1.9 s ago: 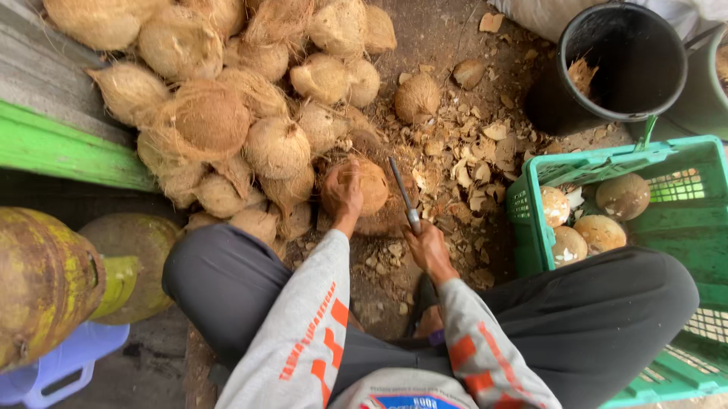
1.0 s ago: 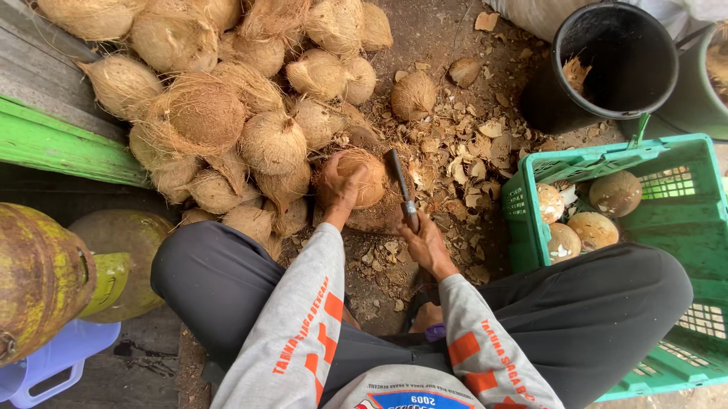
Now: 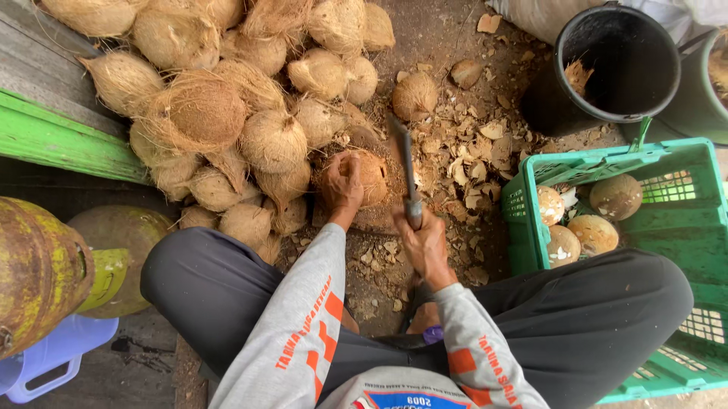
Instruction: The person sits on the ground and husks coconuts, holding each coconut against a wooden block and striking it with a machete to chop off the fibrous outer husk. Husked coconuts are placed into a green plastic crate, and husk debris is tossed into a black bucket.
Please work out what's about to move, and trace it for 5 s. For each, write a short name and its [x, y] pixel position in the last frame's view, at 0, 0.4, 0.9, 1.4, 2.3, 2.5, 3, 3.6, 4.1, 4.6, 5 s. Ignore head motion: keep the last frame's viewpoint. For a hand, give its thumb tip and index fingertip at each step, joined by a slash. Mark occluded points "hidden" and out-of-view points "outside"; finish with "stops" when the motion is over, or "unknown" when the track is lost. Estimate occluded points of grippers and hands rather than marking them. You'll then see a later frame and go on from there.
machete: [408, 180] [390, 186] [399, 189] [393, 199] [445, 174] [397, 183] [411, 180] [394, 188] [408, 191] [402, 194] [411, 180]
left hand: [354, 155]/[350, 157] [357, 160]/[350, 160] [362, 162]/[355, 161] [351, 158]/[337, 158] [348, 151]/[353, 167] [348, 155]/[349, 169] [347, 155]/[353, 169] [355, 157]/[355, 171] [361, 163]/[353, 165] [357, 160]/[346, 158] [353, 163]/[351, 173]
right hand: [398, 212]/[407, 230] [391, 215]/[397, 229] [395, 222]/[405, 237] [384, 228]/[395, 238] [405, 209]/[405, 228] [386, 219]/[389, 232] [395, 218]/[395, 227] [393, 221]/[393, 232] [400, 229]/[411, 242] [394, 232]/[403, 245] [401, 223]/[408, 226]

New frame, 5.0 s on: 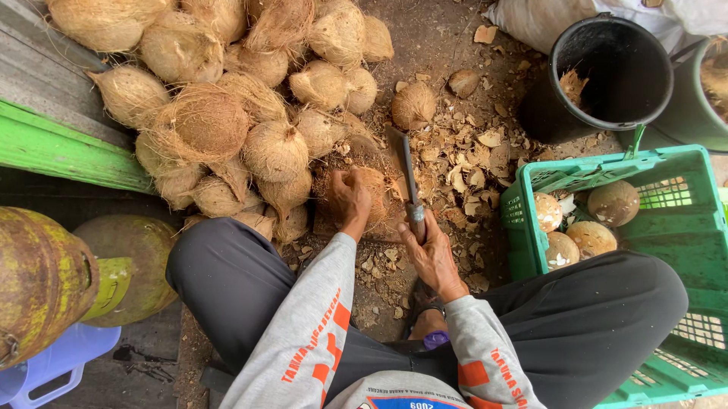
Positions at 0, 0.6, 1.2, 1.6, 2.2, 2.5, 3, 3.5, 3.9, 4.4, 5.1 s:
machete: [411, 187] [414, 199] [445, 178] [442, 191] [388, 200] [389, 201] [408, 197] [417, 187] [397, 195] [424, 180] [402, 192]
left hand: [354, 170]/[352, 181] [346, 169]/[354, 178] [349, 168]/[350, 182] [349, 165]/[350, 180] [349, 168]/[351, 177] [350, 171]/[351, 182] [368, 176]/[349, 171] [350, 162]/[351, 175] [351, 164]/[352, 176] [352, 166]/[352, 176] [362, 162]/[359, 175]
right hand: [402, 230]/[408, 233] [406, 229]/[413, 239] [408, 222]/[411, 237] [399, 224]/[398, 238] [389, 231]/[394, 245] [392, 232]/[393, 240] [398, 230]/[404, 244] [401, 226]/[409, 241] [390, 231]/[394, 243] [400, 222]/[404, 237] [396, 227]/[402, 244]

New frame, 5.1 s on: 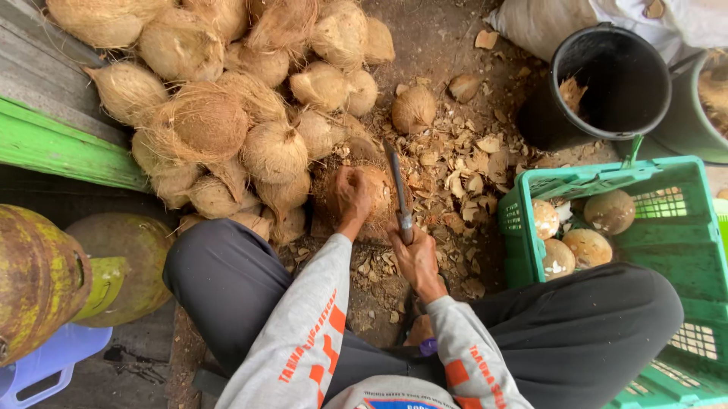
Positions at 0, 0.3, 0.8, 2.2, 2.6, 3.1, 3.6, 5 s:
machete: [400, 195] [417, 191] [424, 181] [403, 200] [421, 184] [394, 202] [428, 180] [398, 203]
right hand: [393, 230]/[399, 247] [402, 223]/[405, 234] [412, 220]/[417, 231] [394, 226]/[391, 233] [402, 224]/[407, 239] [392, 232]/[394, 245] [405, 222]/[409, 236] [387, 231]/[386, 238]

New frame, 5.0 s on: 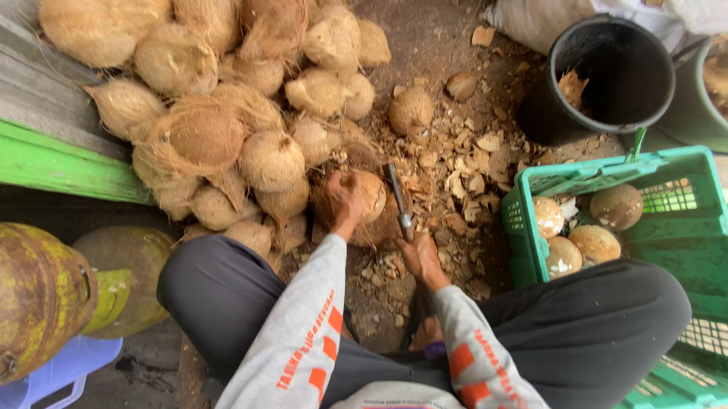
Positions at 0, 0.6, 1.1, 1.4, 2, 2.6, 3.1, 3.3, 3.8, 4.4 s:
machete: [400, 204] [442, 174] [488, 168] [437, 177] [391, 206] [431, 181] [398, 204] [410, 199] [396, 201] [419, 186]
left hand: [356, 164]/[351, 176] [355, 175]/[345, 176] [354, 171]/[351, 178] [354, 172]/[349, 178] [356, 173]/[354, 181] [359, 180]/[354, 183] [359, 176]/[342, 173] stops
right hand: [390, 234]/[389, 240] [418, 221]/[422, 228] [419, 212]/[421, 229] [405, 218]/[407, 236] [394, 234]/[394, 242] [406, 226]/[410, 243] [389, 239]/[394, 242] [401, 234]/[408, 240] [392, 230]/[397, 244] [398, 223]/[404, 241]

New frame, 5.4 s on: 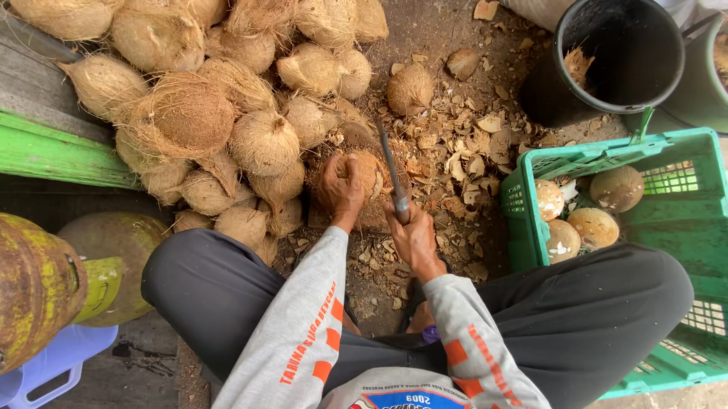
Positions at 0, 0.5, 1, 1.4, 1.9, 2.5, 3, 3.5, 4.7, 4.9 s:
machete: [394, 178] [415, 168] [408, 178] [404, 184] [391, 183] [423, 163] [429, 162] [394, 189] [422, 169] [405, 190]
left hand: [351, 158]/[341, 158] [344, 162]/[339, 165] [350, 162]/[342, 165] [342, 159]/[339, 165] [342, 144]/[343, 159] [345, 148]/[345, 160] [346, 149]/[346, 165] [352, 155]/[347, 166] [353, 162]/[342, 165] [351, 163]/[338, 166]
right hand: [392, 209]/[395, 224] [398, 207]/[406, 224] [393, 213]/[393, 220] [394, 218]/[401, 226] [385, 213]/[388, 225] [403, 206]/[409, 221] [398, 207]/[406, 225] [393, 223]/[397, 231] [406, 213]/[412, 225] [396, 221]/[398, 232]

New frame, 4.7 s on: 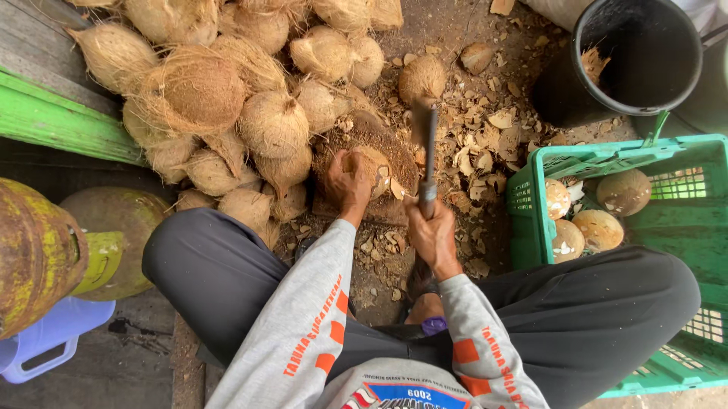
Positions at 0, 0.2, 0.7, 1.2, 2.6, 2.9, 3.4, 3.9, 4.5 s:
machete: [429, 162] [410, 183] [398, 184] [396, 185] [440, 157] [410, 170] [392, 175] [410, 180] [406, 176]
left hand: [360, 152]/[348, 154] [357, 153]/[344, 155] [357, 153]/[343, 155] [349, 143]/[342, 155] [351, 138]/[351, 152] [351, 142]/[349, 154] [356, 143]/[352, 153] [353, 148]/[351, 154] [355, 158]/[339, 154]
right hand: [411, 206]/[415, 219] [399, 213]/[400, 225] [396, 214]/[395, 228] [387, 221]/[394, 231] [401, 197]/[405, 213] [393, 203]/[398, 218] [391, 209]/[396, 219] stops

